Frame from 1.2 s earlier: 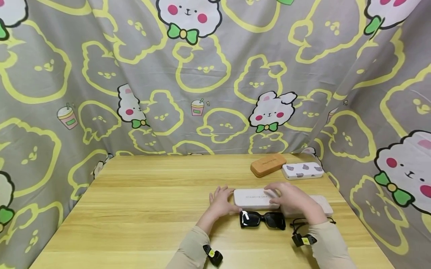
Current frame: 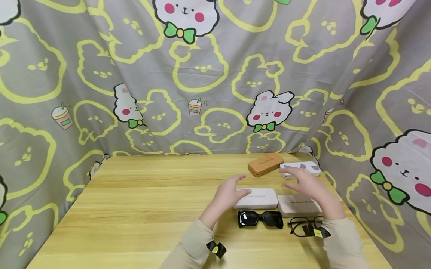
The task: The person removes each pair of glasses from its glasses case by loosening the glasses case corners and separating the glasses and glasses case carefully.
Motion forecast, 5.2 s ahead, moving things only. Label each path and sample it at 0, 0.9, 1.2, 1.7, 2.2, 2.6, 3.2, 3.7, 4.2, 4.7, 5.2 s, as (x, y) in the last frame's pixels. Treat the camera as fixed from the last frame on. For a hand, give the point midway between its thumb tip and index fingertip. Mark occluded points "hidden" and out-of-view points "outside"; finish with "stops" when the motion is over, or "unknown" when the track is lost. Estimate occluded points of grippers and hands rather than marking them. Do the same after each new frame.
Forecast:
white glasses case with bear pattern: (300, 169) (300, 169) (300, 169) (299, 169) (298, 169) (297, 169) (297, 169) (298, 167) (298, 165) (297, 161) (293, 158)
left hand: (249, 183) (275, 163) (279, 157) (285, 158) (288, 162) (289, 167) (292, 168) (293, 169) (292, 166) (292, 163) (287, 159)
right hand: (282, 178) (306, 159) (308, 159) (309, 163) (308, 167) (305, 168) (306, 170) (309, 169) (308, 167) (307, 163) (304, 161)

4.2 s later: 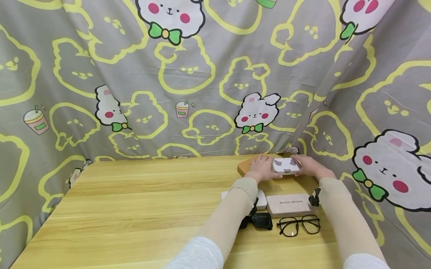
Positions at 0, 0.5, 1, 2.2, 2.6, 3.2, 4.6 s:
white glasses case with bear pattern: (286, 165) (285, 162) (280, 159) (261, 155) (252, 158) (234, 166) (199, 185)
left hand: (280, 166) (279, 163) (275, 160) (254, 155) (244, 159) (225, 168) (191, 188)
right hand: (295, 167) (294, 163) (291, 161) (273, 157) (263, 160) (245, 167) (211, 187)

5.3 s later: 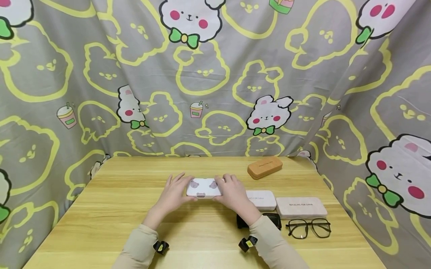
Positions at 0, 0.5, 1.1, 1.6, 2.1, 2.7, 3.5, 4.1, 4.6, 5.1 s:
white glasses case with bear pattern: (203, 188) (201, 192) (201, 196) (201, 197) (202, 199) (203, 198) (206, 199) stops
left hand: (195, 189) (193, 193) (193, 196) (193, 199) (194, 200) (194, 199) (188, 193) (192, 196) (195, 201) (194, 202)
right hand: (214, 190) (211, 194) (210, 198) (211, 201) (212, 203) (213, 203) (212, 195) (209, 195) (208, 199) (208, 200)

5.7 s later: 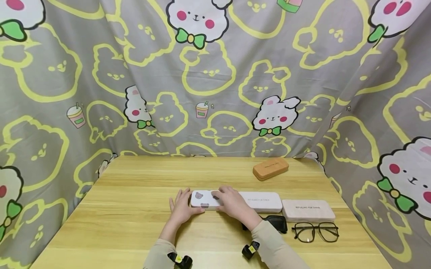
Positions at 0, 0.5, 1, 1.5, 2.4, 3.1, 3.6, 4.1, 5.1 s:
right hand: (213, 203) (214, 202) (213, 202) (213, 200) (214, 196) (214, 195) (214, 194) (215, 193) (217, 185)

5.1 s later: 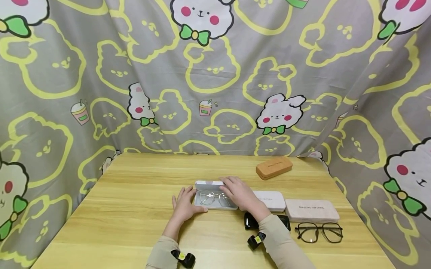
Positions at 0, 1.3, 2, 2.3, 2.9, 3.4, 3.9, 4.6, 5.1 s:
right hand: (220, 184) (216, 197) (216, 199) (216, 199) (216, 199) (216, 198) (216, 196) (219, 193) (220, 194)

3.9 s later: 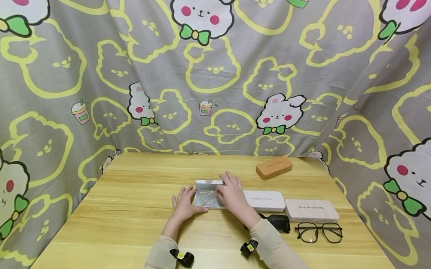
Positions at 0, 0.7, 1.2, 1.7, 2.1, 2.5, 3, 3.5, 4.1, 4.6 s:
thin metal-framed clear glasses: (215, 195) (216, 193) (217, 195) (218, 199) (217, 205) (215, 211) (214, 217) stops
right hand: (216, 196) (219, 192) (220, 194) (220, 199) (219, 204) (218, 208) (217, 213) stops

